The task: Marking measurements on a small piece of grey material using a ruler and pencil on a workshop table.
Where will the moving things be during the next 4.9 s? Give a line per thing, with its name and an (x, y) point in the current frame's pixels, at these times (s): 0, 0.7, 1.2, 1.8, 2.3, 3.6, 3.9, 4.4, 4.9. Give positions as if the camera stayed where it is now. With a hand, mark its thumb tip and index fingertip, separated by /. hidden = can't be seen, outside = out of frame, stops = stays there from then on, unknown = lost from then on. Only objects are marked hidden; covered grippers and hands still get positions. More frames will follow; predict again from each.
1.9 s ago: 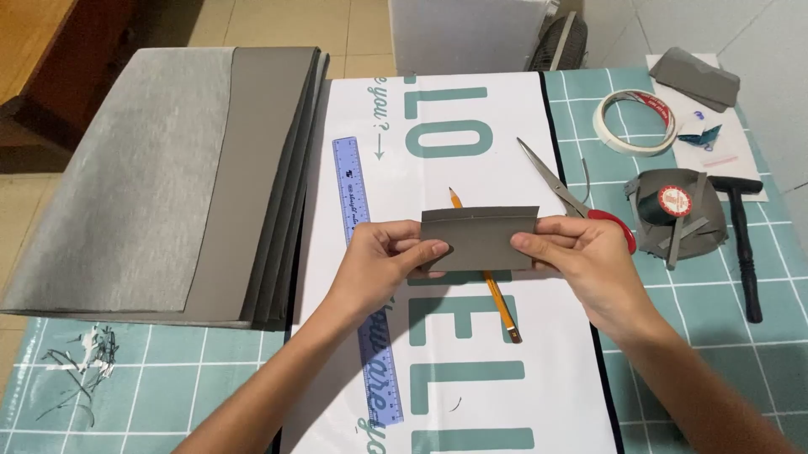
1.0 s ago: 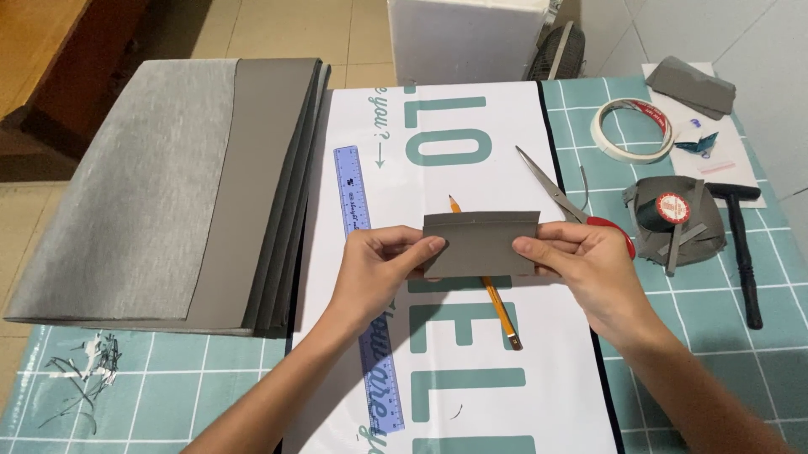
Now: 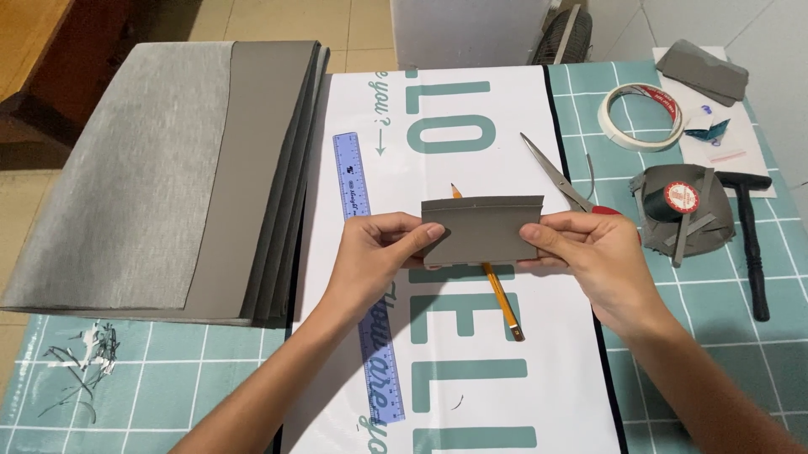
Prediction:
small grey rectangular piece of material: (481, 236) (481, 236) (485, 246) (485, 255) (483, 248) (480, 249) (479, 248) (489, 257) (489, 247)
left hand: (446, 230)/(444, 232) (445, 233)/(442, 231) (448, 239)/(446, 240) (438, 242)/(445, 238) (440, 243)/(441, 238) (435, 244)/(436, 234) (436, 242)/(437, 236) (434, 243)/(436, 250) (436, 230)/(431, 249)
right hand: (526, 227)/(527, 230) (528, 229)/(526, 229) (532, 225)/(528, 231) (534, 228)/(532, 239) (532, 225)/(528, 235) (530, 227)/(521, 237) (533, 233)/(529, 239) (541, 236)/(547, 256) (547, 233)/(552, 243)

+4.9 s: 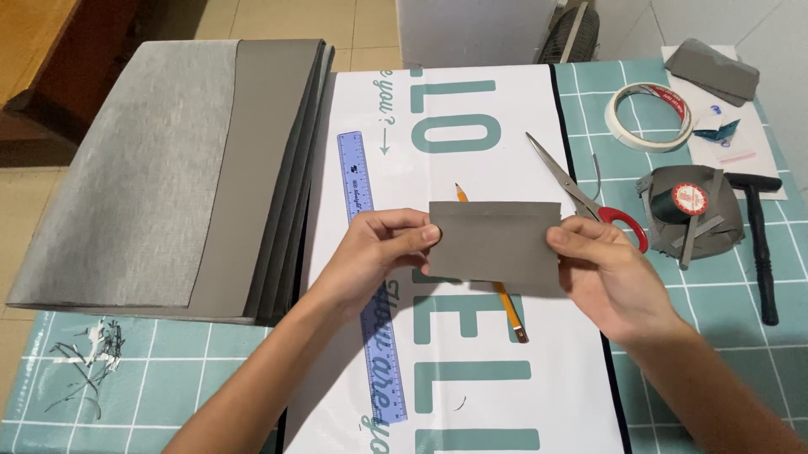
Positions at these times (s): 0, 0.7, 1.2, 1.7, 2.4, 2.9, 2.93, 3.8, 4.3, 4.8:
small grey rectangular piece of material: (494, 247) (484, 243) (480, 247) (467, 253) (449, 258) (449, 251) stops
small grey rectangular piece of material: (495, 209) (486, 210) (482, 214) (467, 227) (444, 234) (444, 227) stops
orange pencil: (491, 262) (491, 262) (491, 262) (491, 262) (530, 233) (548, 219) stops
left hand: (440, 230)/(435, 249) (430, 226)/(429, 236) (431, 246)/(430, 240) (421, 260)/(413, 253) (408, 261)/(398, 256) (406, 252)/(402, 219) (405, 253)/(403, 223) (408, 285)/(408, 234) stops
right hand: (552, 234)/(557, 243) (544, 238)/(537, 240) (531, 234)/(529, 233) (510, 238)/(510, 237) (527, 248)/(524, 234) (491, 263)/(484, 234) (492, 263)/(484, 233) (488, 273)/(480, 233) (493, 267)/(480, 230) (499, 260)/(483, 227)

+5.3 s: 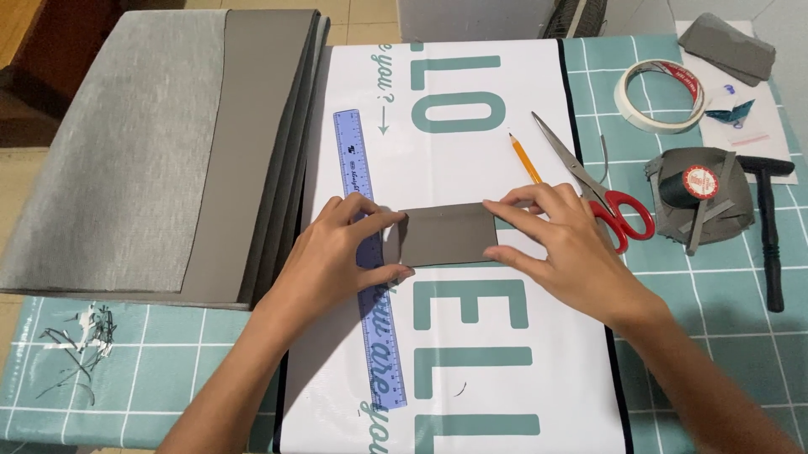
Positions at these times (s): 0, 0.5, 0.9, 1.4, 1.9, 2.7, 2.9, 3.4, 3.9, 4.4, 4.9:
small grey rectangular piece of material: (448, 236) (458, 229) (518, 190) (521, 270) (500, 269) (487, 275) stops
small grey rectangular piece of material: (446, 211) (462, 204) (459, 156) (455, 134) stops
blue transparent ruler: (369, 257) (369, 257) (369, 257) (378, 258) (414, 240) (416, 222) (417, 263) (416, 276) (418, 179) (414, 246) (445, 223)
left hand: (406, 274)/(402, 215) (430, 266)/(409, 202) (448, 188)/(415, 132) (398, 283)/(368, 230) (423, 336)/(414, 210) (397, 312)/(428, 269) (418, 323)/(454, 301) (444, 306)/(475, 308) (437, 74)/(399, 79) (415, 243)/(432, 205) (453, 279)/(451, 224)
right hand: (490, 253)/(483, 204) (495, 234)/(498, 219) (569, 178)/(567, 163) (518, 232)/(517, 205) (495, 316)/(478, 258) (479, 330)/(458, 282) (486, 326)/(469, 278) (498, 316)/(482, 274) (496, 319)/(480, 275) (491, 313)/(468, 276) (479, 314)/(460, 284)

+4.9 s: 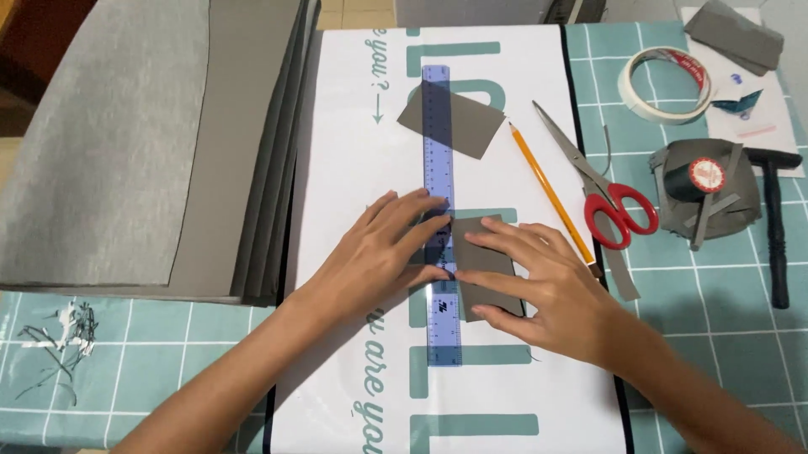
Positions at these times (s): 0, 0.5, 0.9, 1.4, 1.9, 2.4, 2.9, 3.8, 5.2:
small grey rectangular piece of material: (487, 269) (493, 285) (483, 311) (486, 283) (485, 288) (485, 288) (486, 287) (485, 282) (484, 263)
blue transparent ruler: (441, 216) (441, 212) (441, 210) (441, 209) (440, 210) (438, 197) stops
orange pencil: (554, 198) (554, 198) (554, 198) (554, 198) (554, 198) (535, 268) (523, 308) (514, 295) (514, 272)
left hand: (448, 275)/(446, 218) (445, 295)/(448, 224) (443, 294)/(450, 229) (440, 296)/(446, 242) (452, 376)/(480, 277) (455, 358)/(461, 266) (451, 356)/(457, 268) (449, 354)/(445, 283) (444, 351)/(459, 251)
right hand: (475, 310)/(456, 279) (518, 326)/(507, 313) (487, 264)/(499, 209) (479, 332)/(460, 266) (551, 213)/(575, 186) (516, 285)/(523, 259) (506, 334)/(488, 258) (488, 328)/(487, 246) (487, 302)/(487, 225)

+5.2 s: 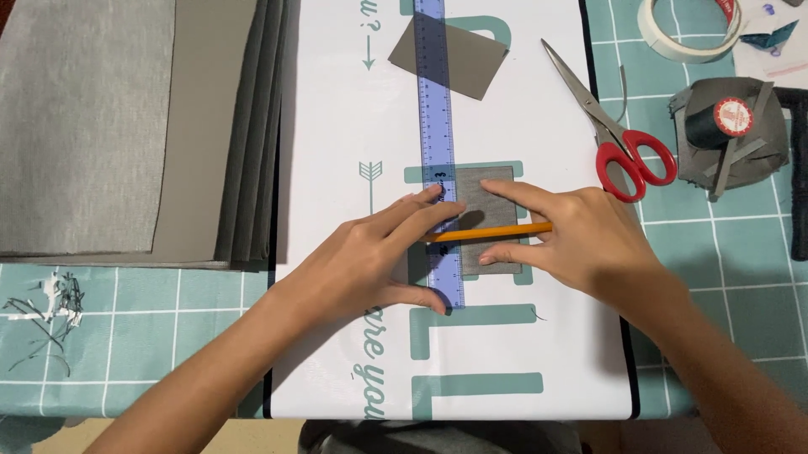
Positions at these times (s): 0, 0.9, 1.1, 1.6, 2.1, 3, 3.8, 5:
orange pencil: (518, 231) (518, 235) (518, 235) (518, 236) (521, 236) (663, 126) (514, 213) (513, 224)
right hand: (489, 262)/(489, 181) (489, 265)/(488, 182) (489, 265)/(488, 181) (489, 267)/(488, 181) (488, 265)/(489, 182) (646, 172)/(659, 103) (471, 272)/(496, 219) (472, 282)/(500, 224)

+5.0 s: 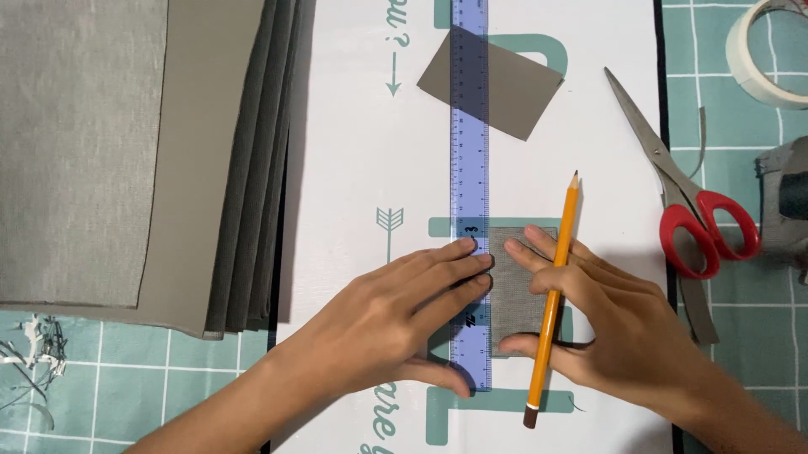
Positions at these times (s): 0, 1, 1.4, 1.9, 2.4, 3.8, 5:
left hand: (475, 397)/(485, 280) (471, 401)/(485, 283) (474, 402)/(482, 297) (474, 400)/(490, 298) stops
right hand: (499, 358)/(539, 302) (504, 355)/(532, 293) (503, 361)/(531, 293) (507, 359)/(530, 288) (504, 363)/(535, 294) stops

